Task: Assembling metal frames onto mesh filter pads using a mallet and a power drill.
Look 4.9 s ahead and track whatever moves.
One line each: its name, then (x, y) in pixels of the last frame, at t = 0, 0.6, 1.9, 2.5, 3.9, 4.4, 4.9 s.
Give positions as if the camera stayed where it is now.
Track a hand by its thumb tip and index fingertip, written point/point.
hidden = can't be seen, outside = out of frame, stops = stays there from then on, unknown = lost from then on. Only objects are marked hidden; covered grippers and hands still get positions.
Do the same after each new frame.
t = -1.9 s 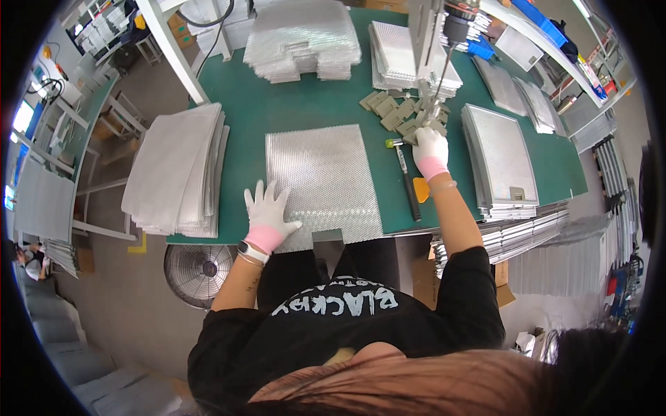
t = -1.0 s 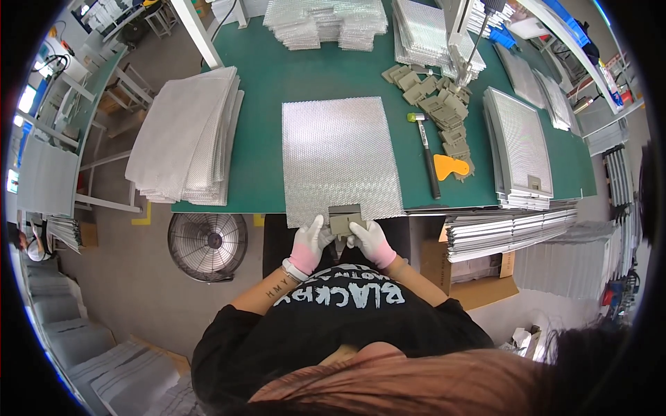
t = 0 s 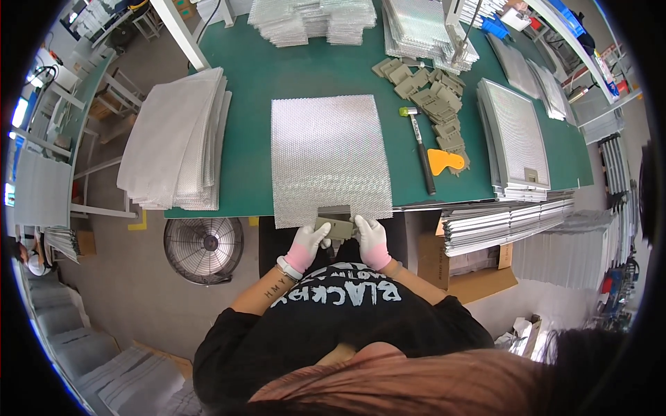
silver mesh filter pad: (330, 157) (338, 156) (358, 144) (340, 145) stops
olive plastic latch: (334, 228) (357, 224) (384, 200) (343, 197) stops
aluminium frame strip: hidden hidden hidden (348, 233) (380, 200) (378, 190) (379, 190)
left hand: (328, 223)/(334, 229) (352, 194)/(360, 162) (351, 186)/(361, 160) (318, 233)/(329, 230) (348, 173)/(368, 167) (362, 146)/(378, 140) (365, 144)/(378, 139)
right hand: (357, 217)/(351, 224) (356, 217)/(343, 223) (358, 216)/(354, 215) (403, 221)/(400, 222) (382, 220)/(385, 198) (380, 212)/(381, 190) (382, 208)/(382, 186)

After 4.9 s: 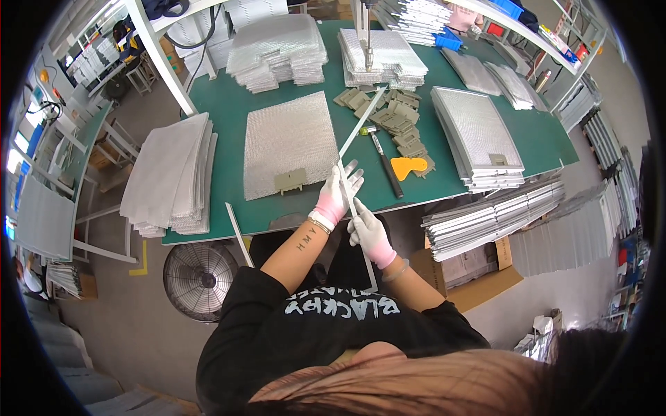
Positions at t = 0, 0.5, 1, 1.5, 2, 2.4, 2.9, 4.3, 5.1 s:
silver mesh filter pad: (290, 142) (290, 142) (273, 165) (289, 159) (290, 153) (289, 153) (275, 154) (288, 139) (250, 123)
olive plastic latch: (290, 180) (290, 180) (287, 205) (298, 216) (298, 220) (294, 228) (280, 238) (285, 175) (276, 169)
aluminium frame strip: (352, 205) (375, 222) (380, 234) (382, 249) (384, 254) (383, 260) (378, 255) (379, 142) (312, 127)
left hand: (332, 165)/(345, 160) (330, 187)/(347, 181) (248, 205)/(243, 189) (270, 223)/(249, 192) (270, 228)/(243, 190) (257, 222)/(250, 202) (240, 213)/(241, 204) (261, 188)/(260, 173) (238, 156)/(237, 149)
right hand: (356, 219)/(354, 201) (336, 168)/(338, 165) (343, 178)/(344, 177) (364, 199)/(364, 197) (373, 206)/(375, 202) (375, 211)/(375, 202) (366, 217)/(367, 205) (358, 163)/(357, 148) (308, 168)/(300, 146)

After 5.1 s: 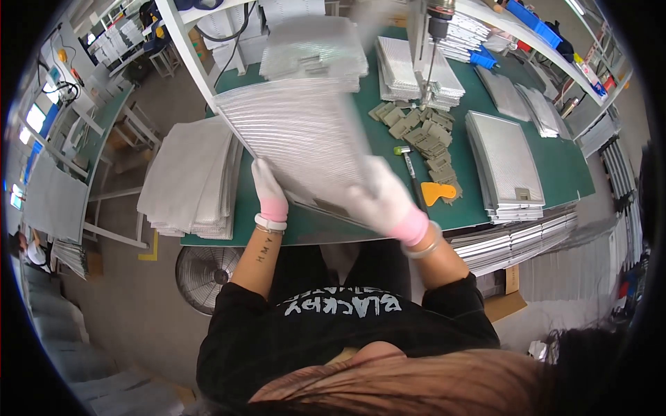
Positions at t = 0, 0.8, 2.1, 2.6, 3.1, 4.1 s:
silver mesh filter pad: (300, 146) (251, 238) (267, 167) (349, 177) (354, 267) (352, 288)
olive plastic latch: (331, 207) (324, 237) hidden (347, 217) (347, 216) (346, 225)
aluminium frame strip: (354, 146) (341, 235) (278, 175) (417, 198) (413, 226) (415, 243)
left hand: (271, 163)/(270, 154) (236, 179)/(254, 170) (244, 148)/(243, 138) (268, 160)/(272, 146) (269, 290)/(295, 291) (364, 222)/(362, 220)
right hand: (350, 193)/(345, 170) (336, 217)/(326, 211) (337, 216)/(330, 195) (431, 152)/(430, 142) (436, 282)/(438, 275) (432, 307)/(434, 300)

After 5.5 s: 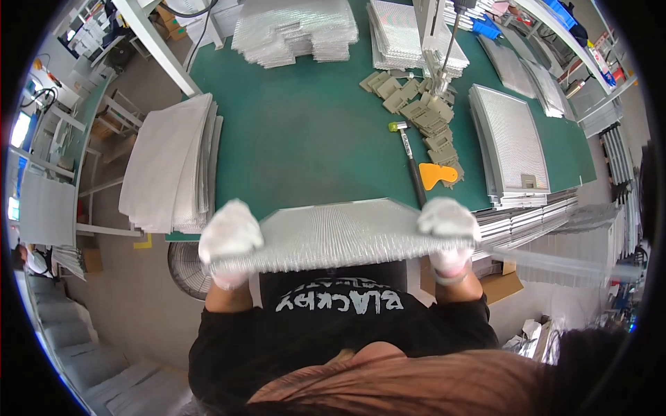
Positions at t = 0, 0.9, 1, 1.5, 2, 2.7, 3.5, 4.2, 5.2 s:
silver mesh filter pad: (338, 235) (320, 194) (317, 193) (308, 187) (309, 184) (228, 172) (281, 153) (269, 160) (258, 142)
olive plastic latch: hidden (321, 231) (322, 230) (313, 232) (311, 230) (262, 194) (216, 157) (211, 164) (221, 142)
aluminium frame strip: (401, 206) (296, 154) (289, 150) (277, 129) (280, 131) (220, 152) (283, 115) (272, 133) (252, 105)
mallet with yellow-green tip: (411, 161) (411, 161) (411, 161) (411, 161) (411, 161) (409, 147) (537, 148) (414, 190) (414, 190)
orange power screwdriver with grey screw feeder: (447, 19) (447, 19) (447, 19) (447, 19) (447, 19) (447, 19) (447, 19) outside (375, 17)
left hand: (250, 254)/(243, 254) (258, 167)/(254, 155) (259, 166)/(246, 151) (250, 137)/(214, 127) (235, 138)/(215, 123) (363, 158)/(389, 146) (393, 140)/(390, 92) (397, 155)/(375, 164) (393, 148)/(397, 140)
right hand: (438, 238)/(433, 236) (398, 159)/(351, 145) (375, 162)/(346, 146) (372, 151)/(313, 131) (368, 151)/(312, 130) (416, 171)/(418, 152) (496, 202)/(512, 159) unknown

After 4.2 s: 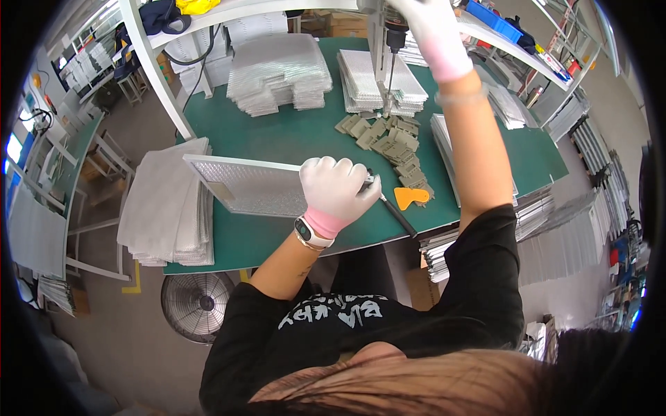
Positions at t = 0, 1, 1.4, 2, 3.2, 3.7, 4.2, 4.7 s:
silver mesh filter pad: (268, 187) (259, 173) (263, 170) hidden (280, 236) (318, 262) (361, 287) (364, 288)
olive plastic latch: (220, 190) (228, 172) (230, 169) hidden (241, 193) (300, 225) hidden hidden
aluminium frame strip: (271, 164) (253, 142) (252, 140) hidden (280, 236) (318, 262) (363, 269) (366, 272)
orange power screwdriver with grey screw feeder: (389, 26) (352, 67) (364, 56) (319, 81) (360, 79) (364, 101) (358, 162) (350, 181)
left hand: (371, 175)/(354, 184) (368, 171)/(370, 163) (367, 171)/(368, 158) (365, 172)/(359, 172) (300, 310)/(288, 305) (289, 229)/(278, 223) (345, 272)/(332, 269) (346, 275)/(338, 265)
right hand: outside (379, 42)/(340, 24) (391, 27)/(356, 13) (333, 50)/(288, 46) (393, 2)/(368, 2) (404, 50)/(361, 17) (389, 132)/(365, 83) (368, 187)/(351, 132)

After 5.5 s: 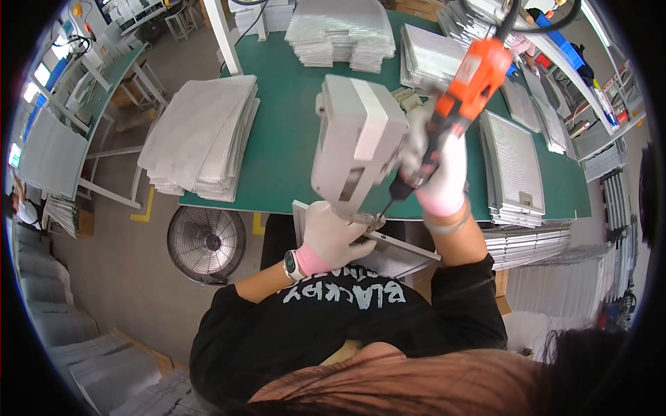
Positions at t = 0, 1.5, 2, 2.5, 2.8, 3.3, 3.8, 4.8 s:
silver mesh filter pad: (383, 257) (329, 193) (337, 151) (343, 141) (340, 133) (322, 112) (324, 111) (354, 194)
olive plastic latch: hidden (333, 137) (311, 107) (296, 104) (287, 102) (273, 100) (280, 99) (359, 145)
aluminium frame strip: (387, 240) (329, 193) (337, 151) (319, 97) (319, 87) (329, 83) (330, 81) (354, 194)
mallet with yellow-green tip: hidden (300, 138) (416, 147) (467, 218) (426, 175) (550, 158) (447, 153) (426, 158)
orange power screwdriver with grey screw feeder: (414, 130) (446, 9) stops
left hand: (371, 240)/(372, 221) (276, 231)/(281, 214) (328, 194)/(329, 187) (407, 142)/(398, 133) (403, 131)/(395, 124) (420, 132)/(418, 103) (420, 133)/(423, 103) (292, 234)/(285, 216)
right hand: (456, 128)/(427, 85) (322, 167)/(311, 142) (419, 185)/(422, 163) (438, 219)/(438, 205) (408, 205)/(407, 192) (520, 198)/(549, 169) (475, 201)/(477, 162) (426, 181)/(433, 158)

